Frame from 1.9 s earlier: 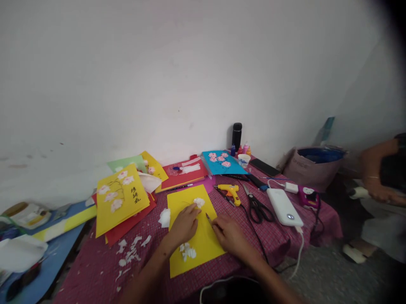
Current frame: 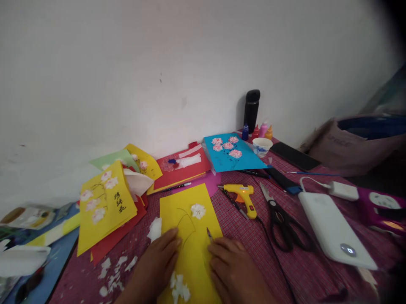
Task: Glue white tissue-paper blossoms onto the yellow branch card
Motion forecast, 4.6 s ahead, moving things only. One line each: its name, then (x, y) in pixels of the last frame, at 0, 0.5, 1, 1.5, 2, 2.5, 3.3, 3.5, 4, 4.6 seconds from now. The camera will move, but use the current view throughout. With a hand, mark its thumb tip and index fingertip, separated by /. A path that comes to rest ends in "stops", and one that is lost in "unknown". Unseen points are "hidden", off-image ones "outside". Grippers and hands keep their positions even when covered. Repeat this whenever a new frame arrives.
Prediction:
yellow hot glue gun: (243, 194) (243, 194) (243, 194) (243, 194) (243, 194) (243, 194) (243, 192) (244, 188) (221, 185) (214, 191)
left hand: (175, 254)/(182, 242) (180, 231)/(186, 224) (192, 215)/(203, 200) (193, 214)/(202, 206) (193, 213)/(202, 203) (191, 213)/(203, 205) (190, 212)/(201, 205) (190, 213)/(201, 207) (188, 211)/(200, 206) (188, 211)/(200, 207)

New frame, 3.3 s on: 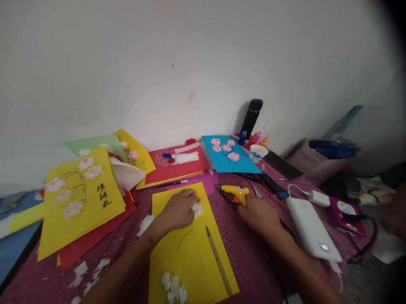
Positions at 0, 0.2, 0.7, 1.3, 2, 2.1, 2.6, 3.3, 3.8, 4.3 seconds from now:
yellow hot glue gun: (239, 193) (242, 189) (219, 186) (212, 191) (211, 191) (211, 192) (206, 191) (204, 193) (246, 194) hidden
left hand: (189, 211)/(200, 204) (189, 212)/(200, 206) (186, 210)/(199, 205) (186, 209)/(198, 205) (185, 208)/(196, 207) (185, 209)/(197, 207) (185, 209)/(197, 206) (185, 209)/(196, 208) (185, 208)/(196, 205) (167, 257)/(174, 251)
right hand: (241, 204)/(246, 202) (242, 199)/(243, 196) (222, 195)/(227, 192) (217, 198)/(222, 193) (217, 197)/(221, 193) (217, 197)/(221, 193) (215, 197)/(218, 195) (220, 195)/(218, 195) (245, 200)/(247, 206) unknown

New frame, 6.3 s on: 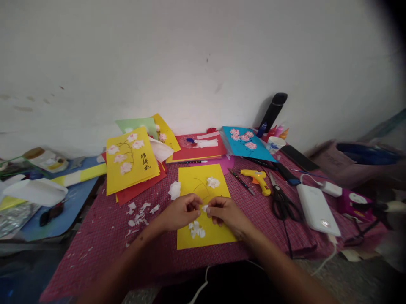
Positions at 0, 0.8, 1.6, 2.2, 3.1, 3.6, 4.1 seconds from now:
white tissue petal: (205, 209) (210, 208) (217, 176) (216, 177) (215, 177) (214, 177) hidden
left hand: (201, 213)/(203, 209) (209, 210)/(208, 213) (204, 190)/(206, 187) (204, 190)/(206, 188) (204, 190)/(206, 188) (204, 190)/(206, 188) (210, 188)/(214, 179)
right hand: (206, 210)/(208, 211) (213, 208)/(212, 210) (221, 174)/(218, 176) (220, 175)/(216, 178) (219, 177)/(217, 179) (218, 177)/(215, 178) (233, 173)/(226, 175)

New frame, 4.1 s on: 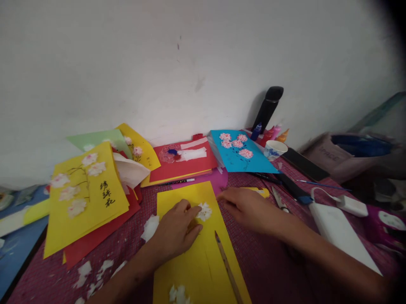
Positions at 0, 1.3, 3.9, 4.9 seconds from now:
yellow hot glue gun: (261, 193) (261, 193) (205, 224) (197, 226)
left hand: (198, 226)/(202, 211) (172, 278)/(177, 253) outside outside
right hand: (226, 203)/(218, 204) (248, 277)/(239, 276) (194, 269)/(202, 268) (189, 264)/(198, 268)

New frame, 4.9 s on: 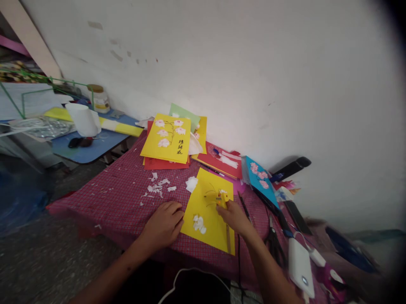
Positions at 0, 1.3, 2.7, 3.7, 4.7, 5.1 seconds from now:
yellow hot glue gun: (220, 198) (221, 198) (256, 208) (244, 200) (256, 208) (257, 211)
left hand: (182, 220)/(184, 219) (182, 220)/(185, 219) (182, 220)/(185, 219) (182, 220)/(185, 218) (183, 220)/(187, 218) (187, 197)/(186, 198)
right hand: (218, 207)/(220, 213) (219, 209)/(220, 214) (252, 208)/(251, 212) (243, 203)/(241, 204) (259, 216)/(258, 216) (244, 224)/(241, 224)

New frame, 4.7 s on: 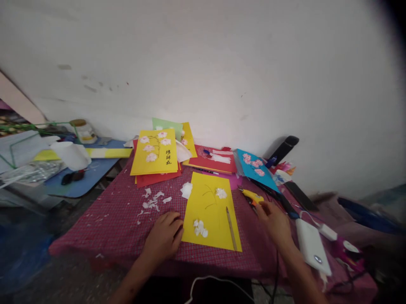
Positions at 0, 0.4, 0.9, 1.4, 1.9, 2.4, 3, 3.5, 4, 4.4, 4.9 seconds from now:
white tissue petal: hidden hidden (196, 223) (197, 223) (201, 219) (203, 225) (204, 221) (203, 221) (205, 197) (204, 199) hidden
left hand: (181, 229)/(185, 226) (182, 205)/(182, 206) (189, 206)/(191, 207) (194, 222)/(194, 225) (199, 219)/(198, 221) (202, 224)/(202, 226) (204, 222)/(201, 221) (202, 221)/(201, 221) (186, 208)/(190, 210) stops
right hand: (256, 206)/(256, 206) (244, 217)/(242, 218) (243, 218)/(240, 217) (243, 218)/(240, 219) (236, 220)/(232, 217) (205, 225)/(204, 226) (205, 224)/(204, 221) (206, 221)/(205, 222) (207, 197)/(205, 198) stops

